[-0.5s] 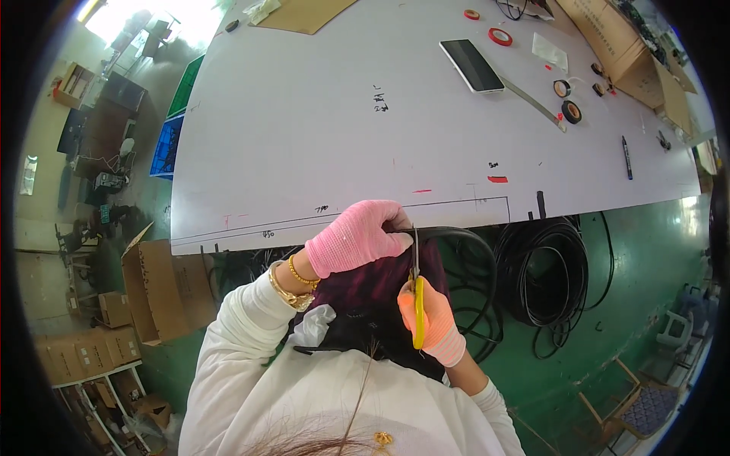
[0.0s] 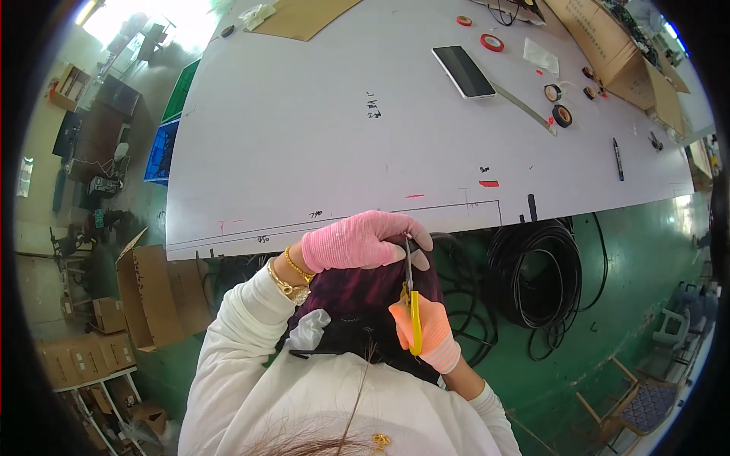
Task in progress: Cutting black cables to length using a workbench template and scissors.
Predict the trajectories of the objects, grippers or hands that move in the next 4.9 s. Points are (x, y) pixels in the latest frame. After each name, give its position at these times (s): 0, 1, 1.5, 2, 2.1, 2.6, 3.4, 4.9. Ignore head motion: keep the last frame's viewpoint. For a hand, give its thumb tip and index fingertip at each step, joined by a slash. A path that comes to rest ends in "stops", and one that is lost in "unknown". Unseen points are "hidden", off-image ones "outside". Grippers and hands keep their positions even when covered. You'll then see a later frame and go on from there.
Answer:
yellow-handled scissors: (413, 299) (319, 234) (339, 238) (340, 228) (336, 229) (338, 223) (330, 231) (417, 207)
black cable: (443, 238) (267, 243) (240, 236) (244, 232) (242, 233) (242, 230) (241, 236) (288, 240)
left hand: (390, 256)/(425, 249) (292, 249)/(303, 225) (187, 232)/(183, 221) (215, 221)/(207, 229) (213, 221)/(207, 233) (203, 220)/(202, 234) (201, 227)/(199, 235) (190, 232)/(183, 246)
right hand: (389, 308)/(399, 318) (325, 251)/(341, 238) (349, 247)/(348, 243) (350, 232)/(343, 228) (347, 234)/(337, 227) (344, 232)/(340, 222) (332, 240)/(328, 227) (413, 228)/(435, 216)

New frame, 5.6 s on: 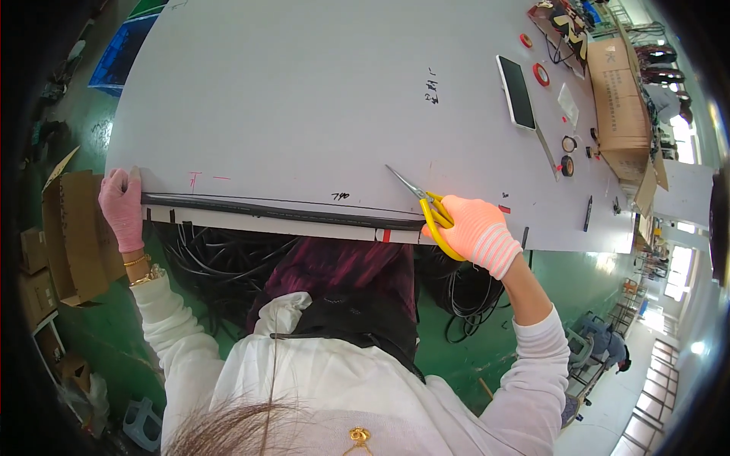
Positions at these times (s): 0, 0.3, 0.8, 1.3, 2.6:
yellow-handled scissors: (428, 205) (421, 199) (415, 197) (430, 198) (410, 296)
black cable: (283, 213) (290, 210) (294, 205) (300, 203) (459, 255)
left hand: (134, 170)/(122, 191) (150, 167)/(143, 167) (408, 229)/(403, 211) (404, 220)/(403, 206) (427, 261)/(419, 250)
right hand: (427, 225)/(452, 219) (419, 220)/(446, 213) (421, 213)/(439, 212) (430, 215)/(448, 211) (395, 299)/(384, 299)

